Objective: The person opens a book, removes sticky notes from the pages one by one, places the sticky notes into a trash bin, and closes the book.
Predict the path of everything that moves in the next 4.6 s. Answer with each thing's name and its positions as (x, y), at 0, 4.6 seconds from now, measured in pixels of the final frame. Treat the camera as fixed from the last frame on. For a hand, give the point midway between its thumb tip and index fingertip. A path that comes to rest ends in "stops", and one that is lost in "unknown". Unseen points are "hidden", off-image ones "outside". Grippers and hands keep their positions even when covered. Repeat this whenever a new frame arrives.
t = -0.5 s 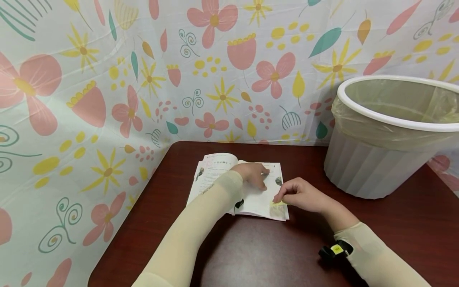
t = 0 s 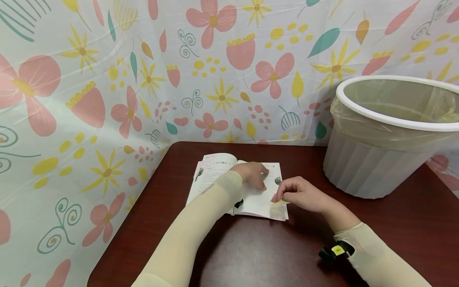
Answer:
right hand: (288, 199) (377, 45)

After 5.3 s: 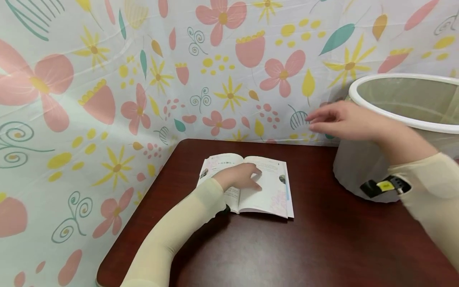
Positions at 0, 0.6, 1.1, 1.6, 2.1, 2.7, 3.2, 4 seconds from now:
paperback book: (244, 187) (244, 187) (256, 185) (257, 185) (260, 182) (258, 179) (251, 180) (244, 181)
left hand: (269, 180) (270, 186) (284, 186) (283, 185) (285, 182) (283, 165) (262, 150) (241, 157)
right hand: (316, 125) (302, 176) (305, 177) (306, 175) (318, 162) (296, 144) (265, 153) (252, 186)

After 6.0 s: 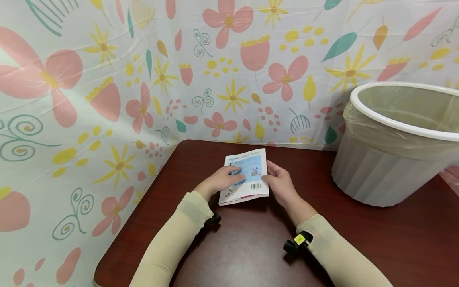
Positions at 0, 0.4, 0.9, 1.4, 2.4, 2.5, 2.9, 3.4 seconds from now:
paperback book: (244, 177) (241, 178) (249, 181) (281, 180) (278, 182) (273, 182) (264, 184) (263, 185)
left hand: (251, 172) (249, 171) (253, 173) (264, 178) (230, 159) unknown
right hand: (272, 168) (265, 172) (274, 174) (304, 168) (266, 170) (259, 173) (248, 174) (246, 175)

